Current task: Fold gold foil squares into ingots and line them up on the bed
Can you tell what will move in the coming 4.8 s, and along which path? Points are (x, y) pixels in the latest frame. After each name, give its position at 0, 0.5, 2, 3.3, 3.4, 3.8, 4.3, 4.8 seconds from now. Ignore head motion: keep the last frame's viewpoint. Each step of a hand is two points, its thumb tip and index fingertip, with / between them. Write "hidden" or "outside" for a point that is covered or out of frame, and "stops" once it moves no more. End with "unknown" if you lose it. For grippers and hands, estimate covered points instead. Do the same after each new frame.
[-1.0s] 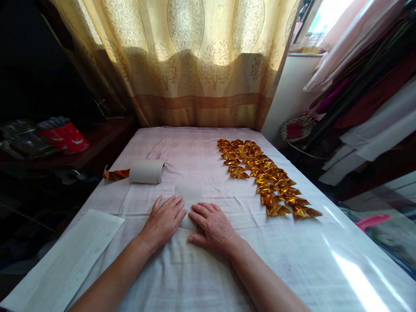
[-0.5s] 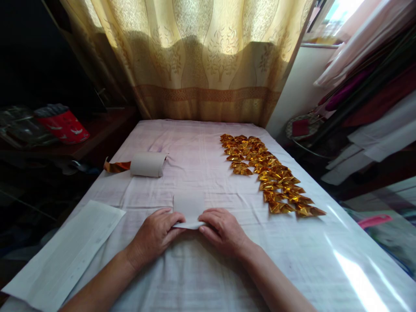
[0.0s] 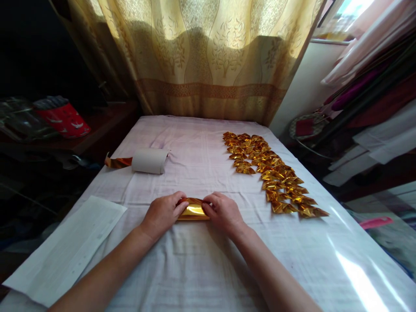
gold foil sheet with white backing: (194, 209) (194, 207) (195, 215) (195, 201) (194, 200) (193, 201) stops
left hand: (184, 204)/(184, 203) (185, 201)/(183, 200) (190, 205)/(190, 203) (186, 194)/(183, 196) (186, 193)/(183, 195) (185, 192)/(184, 193) (182, 193)/(182, 195) (181, 194)/(182, 192)
right hand: (205, 204)/(202, 206) (205, 200)/(204, 198) (209, 209)/(207, 206) (207, 194)/(205, 193) (206, 193)/(206, 195) (206, 195)/(207, 196) (205, 195)/(204, 198) (204, 195)/(202, 189)

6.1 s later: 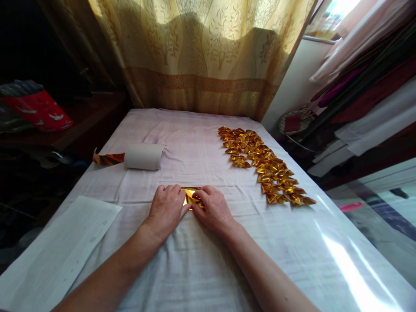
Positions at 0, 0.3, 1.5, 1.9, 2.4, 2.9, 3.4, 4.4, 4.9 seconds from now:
left hand: (189, 205)/(184, 198) (189, 207)/(183, 198) (175, 206)/(184, 195) (176, 209)/(183, 203) (189, 231)/(190, 208) (186, 212)/(188, 210) (182, 207)/(182, 210) (180, 202)/(179, 204) (181, 202)/(180, 204)
right hand: (193, 204)/(193, 198) (201, 207)/(194, 199) (202, 205)/(199, 201) (202, 205)/(199, 202) (192, 227)/(188, 207) (204, 212)/(200, 208) (204, 205)/(203, 208) (205, 199)/(209, 204) (204, 199)/(208, 200)

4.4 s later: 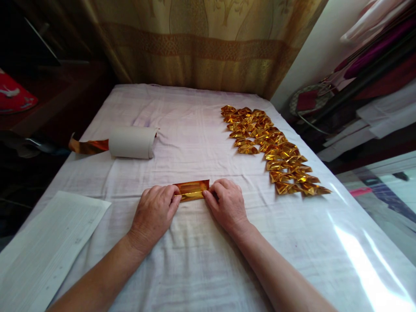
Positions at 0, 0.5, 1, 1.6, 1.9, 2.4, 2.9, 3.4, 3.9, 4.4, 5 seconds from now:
gold foil sheet with white backing: (192, 191) (191, 190) (191, 189) (191, 188) (191, 189) (191, 189) (191, 189) (191, 189) (190, 192) (192, 198) (192, 204)
left hand: (178, 195)/(177, 196) (178, 195)/(178, 196) (183, 202)/(192, 196) (179, 213)/(189, 202) (176, 216)/(184, 202) (176, 217)/(184, 202) (177, 217)/(184, 201) (183, 216)/(189, 201) (177, 196)/(172, 187) (177, 200)/(175, 198) (176, 198)/(175, 181)
right hand: (206, 190)/(210, 195) (205, 190)/(209, 191) (204, 190)/(206, 191) (206, 190)/(207, 190) (208, 189)/(205, 189) (185, 218)/(185, 194) (200, 217)/(203, 195) (201, 216)/(204, 195) (204, 212)/(204, 195) (214, 204)/(215, 186) (214, 206)/(211, 194)

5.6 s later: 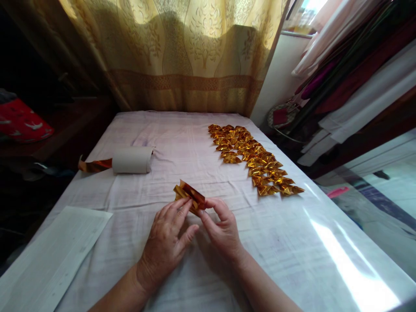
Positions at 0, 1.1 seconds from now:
gold foil sheet with white backing: (190, 198) (193, 209)
left hand: (195, 225)/(194, 203) (178, 219)/(189, 215)
right hand: (202, 210)/(199, 204) (208, 215)/(201, 215)

